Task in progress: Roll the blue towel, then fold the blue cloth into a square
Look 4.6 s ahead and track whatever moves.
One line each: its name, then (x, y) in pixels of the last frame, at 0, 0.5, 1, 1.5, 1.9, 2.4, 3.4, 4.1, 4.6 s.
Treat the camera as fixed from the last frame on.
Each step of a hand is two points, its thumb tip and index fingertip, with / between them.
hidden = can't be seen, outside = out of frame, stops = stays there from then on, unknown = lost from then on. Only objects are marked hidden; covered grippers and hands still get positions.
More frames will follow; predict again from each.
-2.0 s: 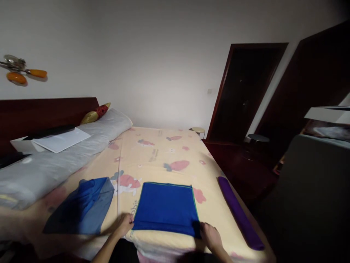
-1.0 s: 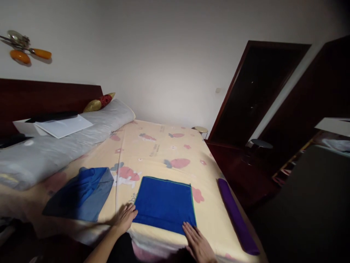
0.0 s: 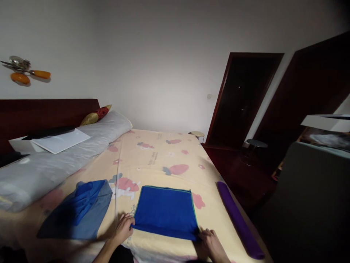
blue towel with green trim: (166, 211) (166, 216) (165, 215) (166, 215) (165, 214) (166, 216) (165, 222) stops
left hand: (128, 229)/(134, 228) (128, 231)/(132, 229) (127, 230)/(132, 228) (141, 239)/(147, 227) (138, 242)/(144, 224) (130, 236)/(142, 226) (130, 232)/(134, 226) (147, 255)/(161, 233) (130, 243)/(144, 229)
right hand: (205, 240)/(198, 242) (204, 241)/(200, 238) (185, 245)/(174, 231) (143, 253)/(143, 232) (188, 255)/(182, 237) (203, 250)/(192, 235) (203, 239)/(196, 230) (165, 250)/(162, 233) (195, 247)/(190, 236)

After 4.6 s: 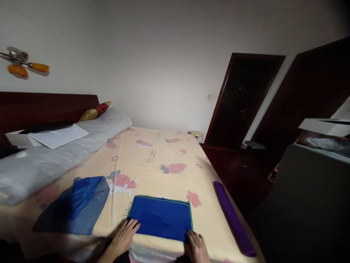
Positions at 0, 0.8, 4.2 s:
left hand: (125, 238)/(140, 225) (143, 244)/(158, 226) (148, 233)/(154, 216)
right hand: (189, 244)/(185, 233) (163, 244)/(160, 227) (171, 230)/(167, 216)

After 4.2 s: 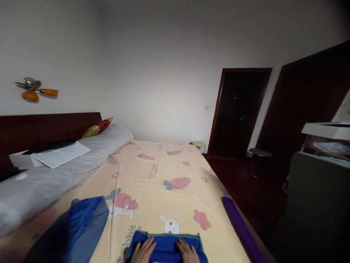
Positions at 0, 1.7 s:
left hand: outside/(157, 244) (129, 249)/(138, 239)

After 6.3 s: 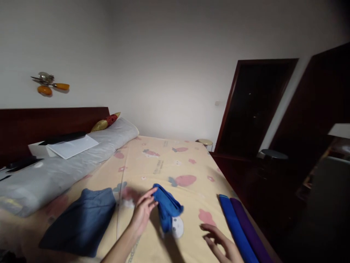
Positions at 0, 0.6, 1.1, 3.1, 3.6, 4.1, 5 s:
bright blue plush cloth: (167, 207) (193, 247) (195, 255) (200, 233) (200, 241) (201, 239) (192, 240)
left hand: (153, 196)/(155, 192) (189, 241)/(191, 228) (191, 243)/(191, 241) (138, 195)/(125, 202) (127, 213)/(122, 210) (124, 205)/(127, 200) (106, 183)/(108, 180)
right hand: (203, 237)/(197, 228) (196, 248)/(198, 255) (201, 252)/(201, 259) (295, 229)/(294, 232) unknown

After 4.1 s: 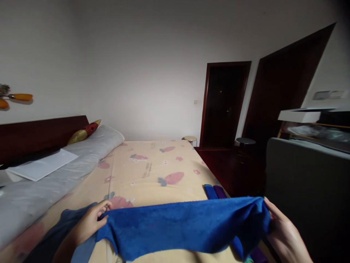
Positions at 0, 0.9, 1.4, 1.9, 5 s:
bright blue plush cloth: (182, 227) (174, 230) (184, 254) (189, 247) (160, 233)
left hand: (108, 216)/(111, 210) (85, 198)/(88, 194) unknown
right hand: (258, 200)/(262, 203) (251, 208)/(251, 209) (231, 225)/(234, 226) (233, 213)/(235, 217) (210, 233)/(212, 239)

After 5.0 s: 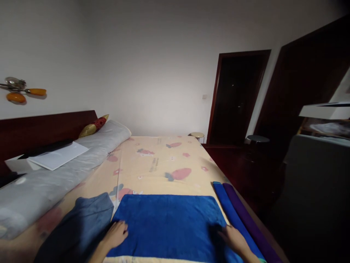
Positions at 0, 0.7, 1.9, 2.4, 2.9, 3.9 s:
left hand: (126, 231)/(127, 233) (168, 242)/(167, 224) unknown
right hand: (220, 231)/(222, 237) (170, 236)/(168, 222) (217, 243)/(216, 230) (216, 242)/(219, 229) (208, 236)/(207, 223) (188, 209)/(189, 201)

